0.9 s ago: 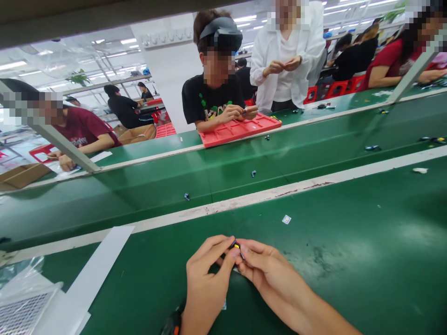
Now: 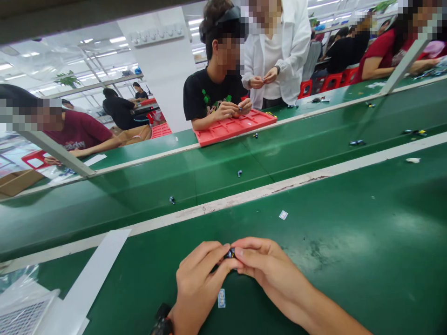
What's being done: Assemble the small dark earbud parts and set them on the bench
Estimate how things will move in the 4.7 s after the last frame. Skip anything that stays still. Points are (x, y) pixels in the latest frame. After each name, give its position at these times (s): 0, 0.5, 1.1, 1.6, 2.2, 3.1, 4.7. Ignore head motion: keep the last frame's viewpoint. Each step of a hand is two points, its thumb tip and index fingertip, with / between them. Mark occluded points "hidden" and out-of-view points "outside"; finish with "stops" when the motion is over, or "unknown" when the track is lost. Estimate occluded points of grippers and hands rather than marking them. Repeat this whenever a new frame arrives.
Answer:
dark blue earbud: (230, 252) (231, 257) (213, 275) (206, 268) (209, 271) (203, 267) (208, 294)
left hand: (234, 254)/(233, 253) (232, 256)/(239, 248) (229, 259)/(237, 257) (227, 260)/(234, 251) (233, 266)/(237, 258) (228, 269)/(242, 254) (239, 288)/(235, 279)
right hand: (233, 251)/(232, 250) (235, 252)/(233, 246) (230, 263)/(225, 279) (228, 261)/(219, 269) (230, 266)/(221, 281) (230, 262)/(240, 284) (232, 279)/(254, 309)

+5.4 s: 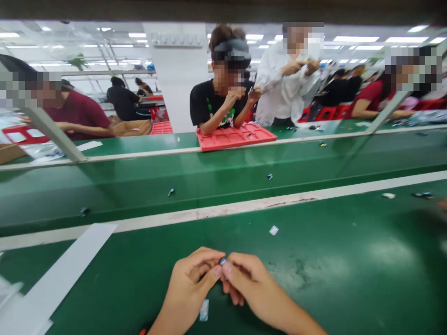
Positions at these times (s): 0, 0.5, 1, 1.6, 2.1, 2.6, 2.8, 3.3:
dark blue earbud: (223, 262) (227, 197) (208, 199) stops
right hand: (221, 261)/(224, 288) (220, 196)/(223, 191) (230, 227)/(231, 221) (234, 223)/(234, 219) (248, 227)/(241, 225) (248, 228)/(241, 227) stops

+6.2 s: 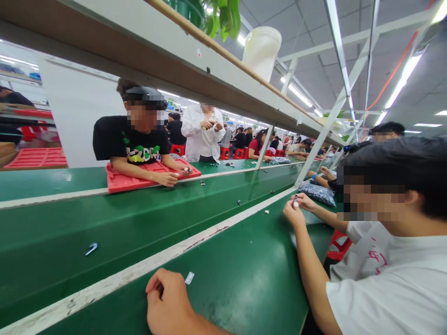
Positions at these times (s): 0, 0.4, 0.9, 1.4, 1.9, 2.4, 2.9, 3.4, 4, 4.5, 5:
dark blue earbud: (239, 202) (239, 202) (213, 219) (178, 242) outside (138, 333) outside outside outside outside outside

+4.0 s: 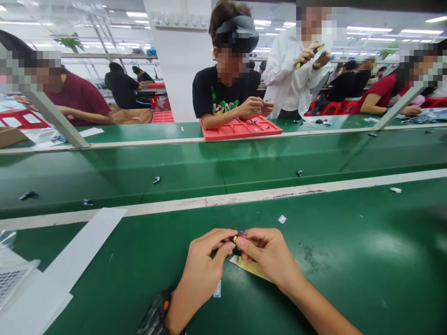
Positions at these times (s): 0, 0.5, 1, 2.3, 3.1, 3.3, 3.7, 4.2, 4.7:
left hand: (231, 243)/(243, 237) (228, 242)/(240, 234) (228, 240)/(238, 231) (236, 240)/(242, 240) (236, 237)/(238, 240) (239, 240)/(240, 235) (232, 232)/(232, 233) (233, 234)/(233, 233) (234, 237)/(237, 232)
right hand: (233, 242)/(235, 247) (232, 244)/(235, 250) (237, 235)/(236, 250) (238, 242)/(233, 237) (240, 241)/(231, 241) (237, 246)/(234, 242) (237, 234)/(231, 244) (236, 234)/(226, 250) (239, 234)/(236, 251)

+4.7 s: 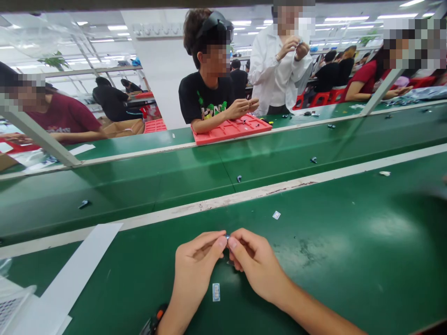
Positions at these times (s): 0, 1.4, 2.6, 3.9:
dark blue earbud: (228, 239) (233, 247) stops
left hand: (225, 240)/(228, 234) (232, 248)/(238, 241) (234, 253)/(242, 243) (233, 248)/(237, 237)
right hand: (228, 237)/(229, 254) (234, 248)/(248, 271) (235, 247)/(252, 268) (235, 247)/(246, 268)

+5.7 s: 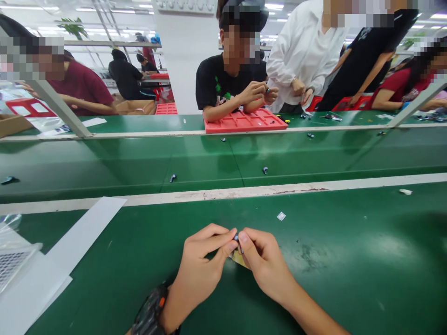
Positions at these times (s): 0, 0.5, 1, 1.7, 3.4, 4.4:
dark blue earbud: (237, 239) (226, 235) (217, 241) (227, 231) (226, 233) (234, 236)
left hand: (234, 242)/(246, 236) (210, 249)/(232, 252) (205, 252)/(210, 263) (226, 232)/(234, 231) unknown
right hand: (239, 231)/(246, 259) (233, 235)/(233, 247) (234, 246)/(228, 249) (229, 232)/(233, 251) (232, 227)/(228, 218) (236, 243)/(237, 263)

